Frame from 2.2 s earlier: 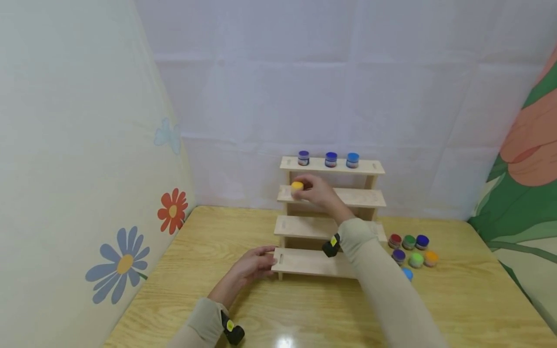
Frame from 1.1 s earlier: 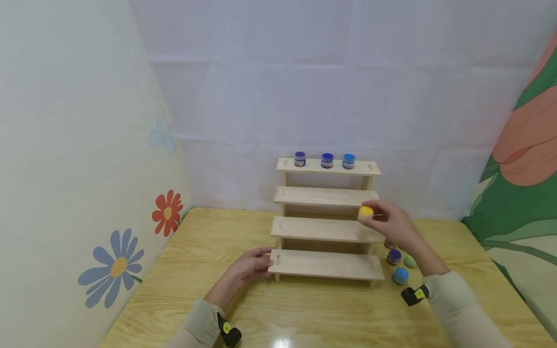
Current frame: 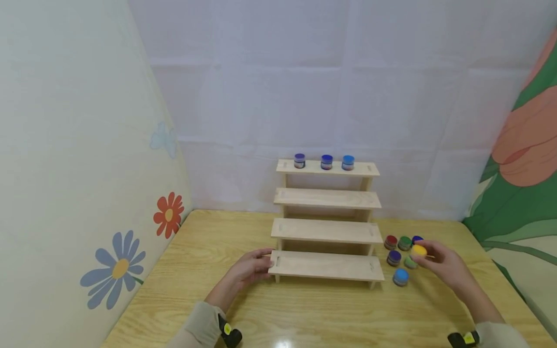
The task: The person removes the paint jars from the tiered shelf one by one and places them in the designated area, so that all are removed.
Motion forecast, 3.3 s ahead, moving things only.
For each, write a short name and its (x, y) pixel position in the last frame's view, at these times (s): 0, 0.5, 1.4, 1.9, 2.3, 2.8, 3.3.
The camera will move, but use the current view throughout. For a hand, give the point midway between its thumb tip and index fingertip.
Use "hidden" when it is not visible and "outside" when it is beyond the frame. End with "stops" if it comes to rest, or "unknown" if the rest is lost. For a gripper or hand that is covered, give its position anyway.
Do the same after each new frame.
yellow-lidded paint jar: (418, 253) (423, 265) (421, 276) stops
right hand: (393, 247) (397, 259) (396, 269) (398, 256) (382, 207) (356, 171) (341, 159)

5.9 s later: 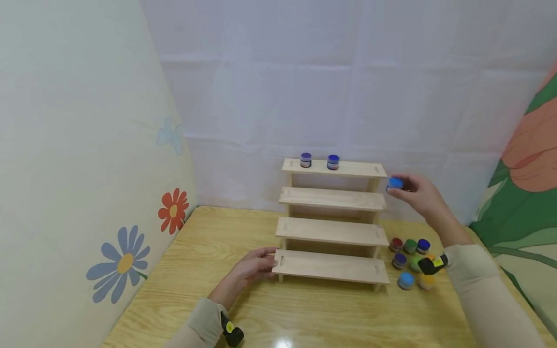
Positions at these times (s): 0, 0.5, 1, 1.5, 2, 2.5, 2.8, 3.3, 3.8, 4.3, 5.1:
light blue-lidded paint jar: (394, 186) (415, 210) (429, 227) (441, 249) (445, 260) (446, 269) (446, 273) (446, 279) stops
right hand: (369, 182) (389, 205) (403, 222) (414, 242) (417, 253) (421, 262) (421, 267) (420, 272) (419, 273) (419, 263) (387, 204)

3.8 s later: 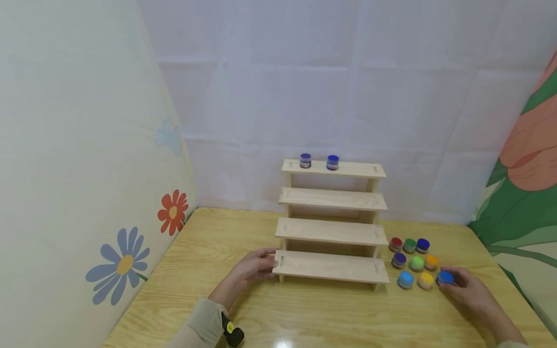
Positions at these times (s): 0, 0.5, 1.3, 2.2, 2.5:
right hand: (419, 272) (418, 262) (386, 204) (354, 175) (345, 168)

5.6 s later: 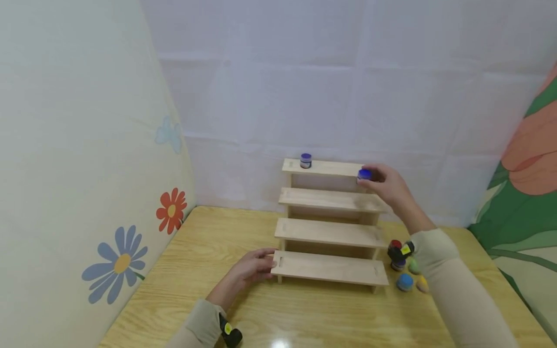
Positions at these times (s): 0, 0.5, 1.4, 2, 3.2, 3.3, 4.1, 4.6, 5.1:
dark blue-lidded paint jar: (364, 177) (389, 198) (414, 247) (422, 274) (413, 302) (412, 304) stops
right hand: (340, 174) (363, 194) (388, 240) (395, 267) (386, 296) (385, 297) (382, 266) (357, 223) (333, 196)

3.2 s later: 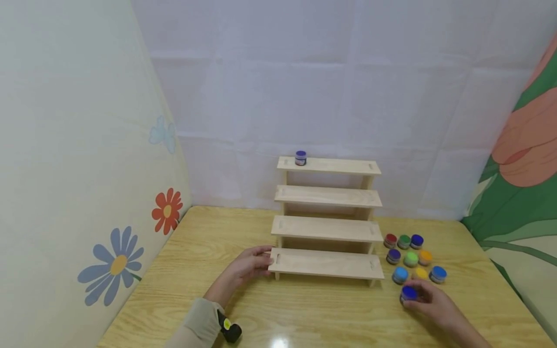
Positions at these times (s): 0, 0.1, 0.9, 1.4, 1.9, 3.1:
right hand: (382, 289) (381, 291) (377, 260) (352, 219) (328, 192) (292, 151)

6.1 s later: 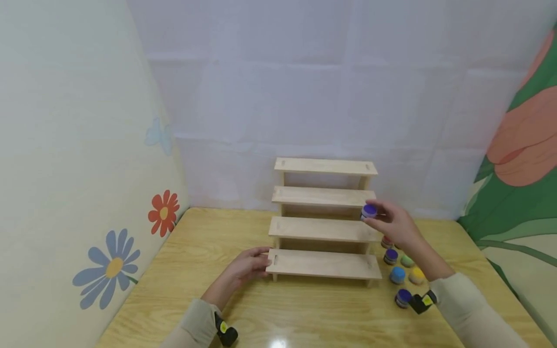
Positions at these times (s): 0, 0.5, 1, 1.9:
purple-lidded paint jar: (369, 213) (393, 234) (412, 254) (431, 280)
right hand: (346, 209) (371, 227) (387, 247) (405, 274)

